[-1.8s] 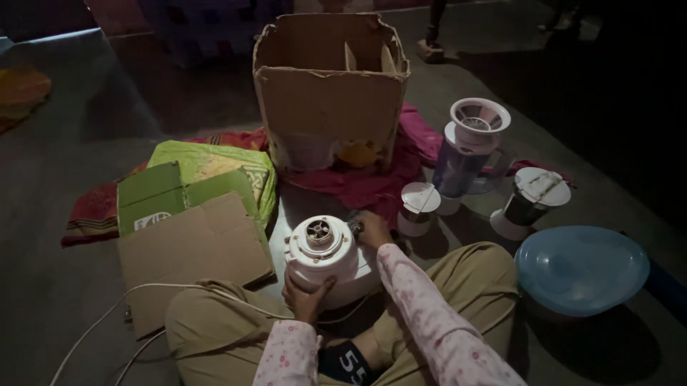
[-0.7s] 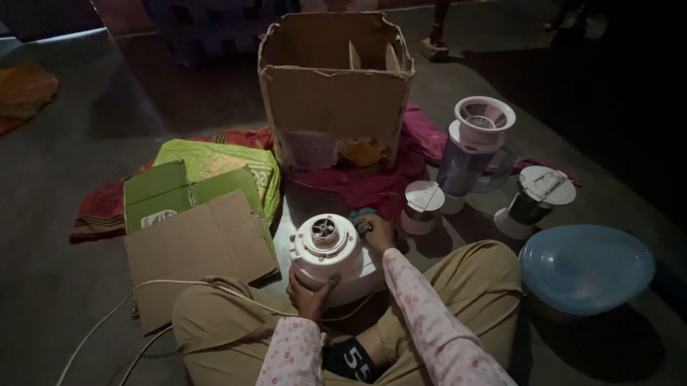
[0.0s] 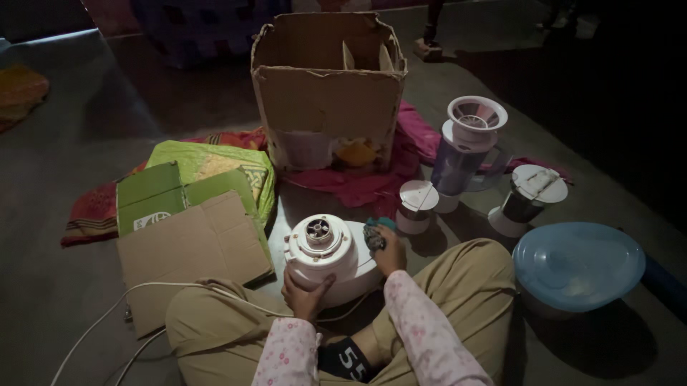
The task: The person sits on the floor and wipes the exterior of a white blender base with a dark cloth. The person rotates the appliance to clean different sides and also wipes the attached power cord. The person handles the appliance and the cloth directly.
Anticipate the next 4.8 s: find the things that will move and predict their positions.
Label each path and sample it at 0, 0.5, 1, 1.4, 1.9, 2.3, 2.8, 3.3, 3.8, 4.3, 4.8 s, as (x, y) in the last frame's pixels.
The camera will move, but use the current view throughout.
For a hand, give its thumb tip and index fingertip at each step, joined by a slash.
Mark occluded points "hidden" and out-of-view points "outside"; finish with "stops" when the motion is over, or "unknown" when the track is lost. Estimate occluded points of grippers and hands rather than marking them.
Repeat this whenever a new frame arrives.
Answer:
dark teal scrubbing cloth: (376, 233) (362, 262) (343, 276) (363, 260) (378, 241) (386, 237) (349, 277) (363, 267) (379, 238) (374, 257) (354, 278)
right hand: (375, 248)/(374, 228) (354, 279)/(363, 263) (345, 290)/(346, 271) (367, 270)/(367, 255) (376, 246)/(383, 240) (387, 242)/(390, 232) (354, 292)/(352, 279) (373, 273)/(371, 259) (389, 242)/(387, 232) (375, 270)/(381, 258) (357, 295)/(353, 271)

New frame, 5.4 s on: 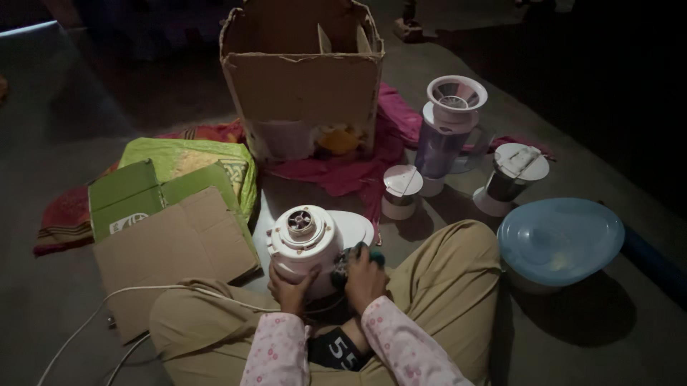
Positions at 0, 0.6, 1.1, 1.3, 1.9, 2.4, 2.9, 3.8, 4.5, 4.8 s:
dark teal scrubbing cloth: (350, 264) (358, 257) (371, 236) (372, 230) (376, 237) (356, 256) (353, 260) (359, 241) (352, 225) (343, 214)
right hand: (356, 274)/(355, 250) (363, 259)/(365, 244) (370, 242)/(370, 227) (371, 233)/(369, 222) (368, 252)/(370, 245) (345, 271)/(349, 261) (343, 277)/(351, 247) (355, 252)/(363, 223) (353, 231)/(347, 220) (350, 232)/(329, 216)

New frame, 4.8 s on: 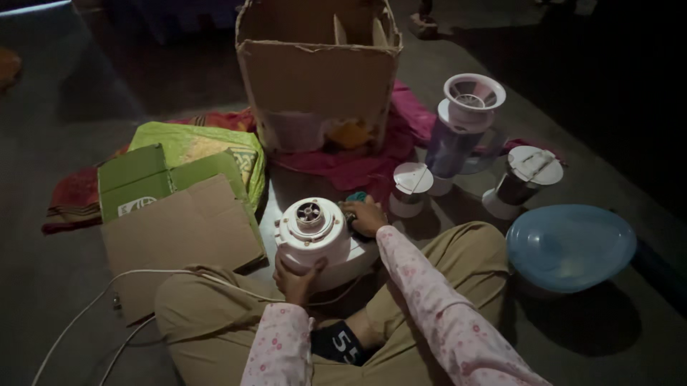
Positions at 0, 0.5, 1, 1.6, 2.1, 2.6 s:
dark teal scrubbing cloth: (353, 206) (358, 211) (360, 224) (359, 227) (368, 212) (373, 221)
right hand: (359, 224)/(339, 208) (350, 221)/(350, 206) (350, 232)/(354, 221) (352, 231)/(356, 218) (355, 213)/(360, 205) (362, 227)/(371, 212)

